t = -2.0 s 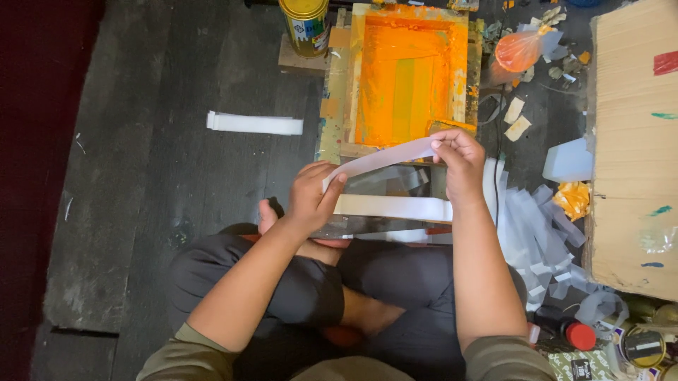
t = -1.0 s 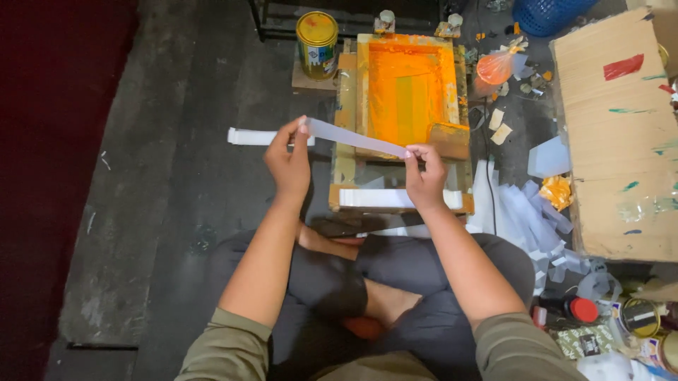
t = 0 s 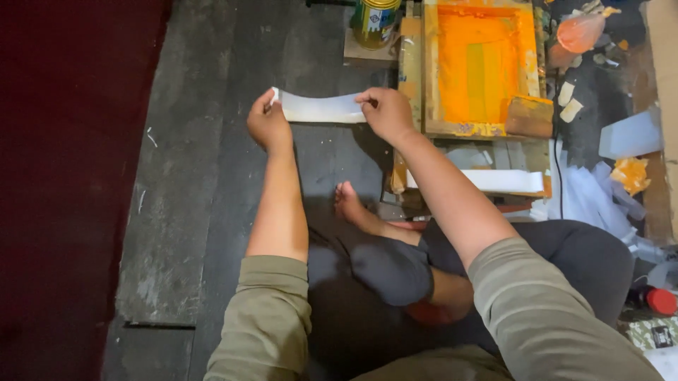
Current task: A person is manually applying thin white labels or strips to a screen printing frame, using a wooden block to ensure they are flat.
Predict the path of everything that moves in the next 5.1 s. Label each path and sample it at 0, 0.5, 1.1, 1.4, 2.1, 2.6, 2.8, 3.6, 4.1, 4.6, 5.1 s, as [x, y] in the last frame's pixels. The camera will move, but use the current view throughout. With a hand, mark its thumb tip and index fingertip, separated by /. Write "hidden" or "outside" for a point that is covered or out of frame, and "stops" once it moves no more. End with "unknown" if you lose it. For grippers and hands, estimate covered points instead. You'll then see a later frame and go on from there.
left hand: [277, 103]/[272, 91] [282, 116]/[278, 101] [291, 122]/[277, 99] [294, 130]/[284, 90] [289, 122]/[286, 99] [289, 123]/[281, 89] [297, 108]/[284, 77] [429, 196]/[426, 151] [420, 192]/[421, 168] [410, 185]/[414, 156] [415, 184]/[418, 154]
right hand: [364, 106]/[357, 103] [348, 117]/[349, 115] [350, 113]/[352, 108] [347, 119]/[348, 94] [354, 113]/[352, 95] [344, 109]/[341, 87] [345, 92]/[330, 55] [510, 179]/[514, 147] [482, 193]/[476, 168] [484, 187]/[480, 167] [486, 184]/[484, 166]

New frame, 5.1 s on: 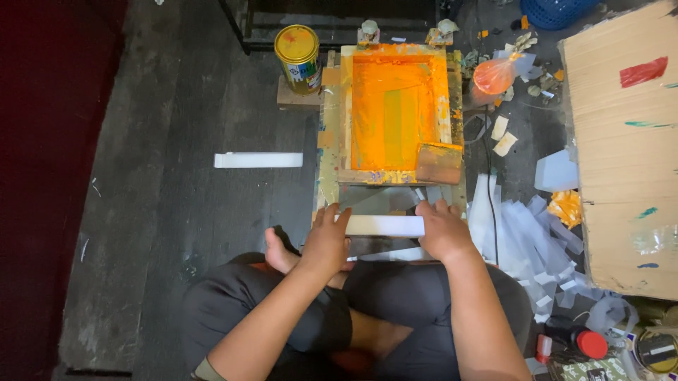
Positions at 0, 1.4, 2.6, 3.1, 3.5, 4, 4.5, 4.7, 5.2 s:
translucent white plastic strip: hidden [388, 227] [392, 223] [391, 202] [386, 195] [387, 198] [405, 216] [415, 220] [403, 210]
left hand: [345, 240]/[347, 209] [356, 240]/[361, 215] [367, 245]/[361, 220] [344, 211]/[346, 205] [337, 201]/[334, 201] [335, 199]/[333, 196] [354, 216]/[352, 210] [358, 219]/[358, 216] [348, 209]/[349, 208]
right hand: [424, 236]/[423, 217] [415, 238]/[410, 219] [414, 231]/[407, 205] [407, 216]/[416, 188] [425, 197]/[440, 165] [391, 197]/[390, 180] [371, 214]/[365, 196] [365, 215]/[358, 203] [381, 206]/[370, 198]

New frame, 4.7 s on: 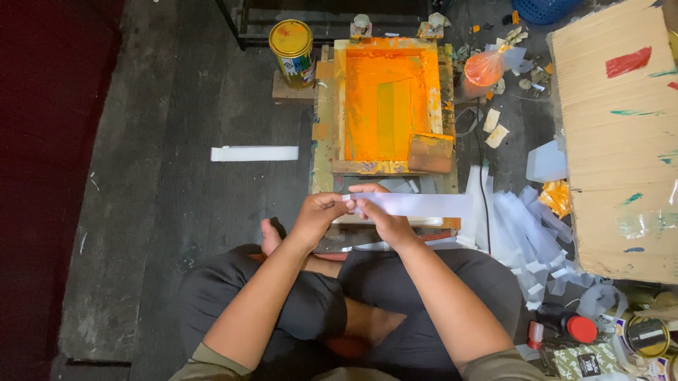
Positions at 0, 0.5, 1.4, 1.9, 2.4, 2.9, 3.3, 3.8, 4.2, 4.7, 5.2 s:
translucent white plastic strip: [408, 204] [397, 194] [351, 178] [347, 176] [342, 176] [311, 197] [315, 217] [310, 210] [330, 196] [354, 189] [368, 182]
left hand: [353, 205]/[353, 202] [343, 195]/[344, 194] [298, 171]/[305, 178] [294, 171]/[300, 177] [293, 171]/[312, 167] [345, 197]/[345, 186] [359, 215]/[358, 222] [339, 205]/[349, 202] [329, 196]/[328, 193] [325, 190]/[331, 198] [321, 184]/[329, 195]
right hand: [359, 200]/[353, 189] [375, 191]/[365, 183] [400, 175]/[394, 164] [401, 175]/[398, 163] [398, 175]/[393, 164] [369, 197]/[359, 182] [352, 217]/[340, 199] [365, 207]/[355, 189] [388, 191]/[381, 175] [413, 184]/[407, 169] [427, 182]/[424, 169]

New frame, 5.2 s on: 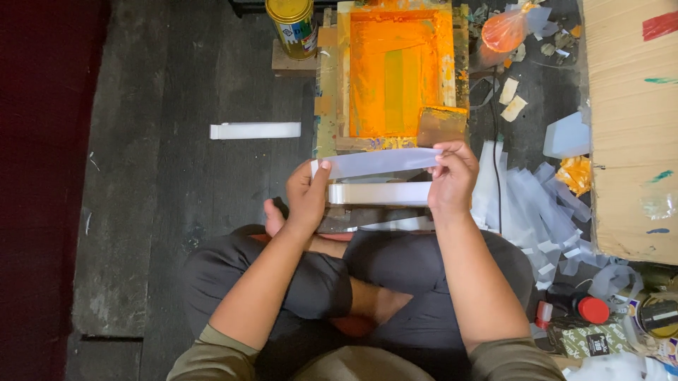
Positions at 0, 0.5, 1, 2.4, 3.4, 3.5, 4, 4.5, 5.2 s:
translucent white plastic strip: [376, 161] [376, 158] [375, 155] [376, 146] [401, 155] [403, 161] [411, 197] [426, 188] [384, 161]
left hand: [325, 163]/[334, 175] [325, 162]/[325, 160] [317, 161]/[323, 157] [320, 170]/[324, 146] [317, 172]/[332, 146] [320, 176]/[339, 149] [352, 195]/[371, 179] [361, 193]/[369, 178] [320, 153]/[323, 156]
right hand: [440, 160]/[437, 146] [438, 157]/[435, 145] [435, 155]/[433, 146] [440, 149]/[434, 146] [448, 163]/[428, 118] [437, 167]/[421, 122] [378, 195]/[376, 142] [395, 183]/[376, 147] [446, 158]/[431, 123]

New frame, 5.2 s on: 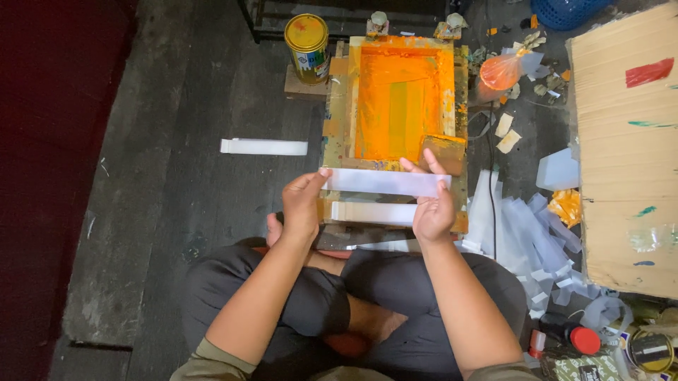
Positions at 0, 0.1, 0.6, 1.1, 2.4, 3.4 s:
translucent white plastic strip: [386, 182] [380, 176] [374, 173] [365, 173] [321, 204] [346, 193]
left hand: [325, 171]/[328, 174] [321, 168]/[324, 169] [319, 168]/[322, 170] [321, 168]/[299, 164] [365, 202]/[372, 189] [349, 195]/[346, 194]
right hand: [444, 183]/[431, 149] [447, 180]/[432, 148] [436, 175]/[424, 152] [421, 173]/[418, 160] [361, 213]/[355, 189] [410, 189]/[408, 169]

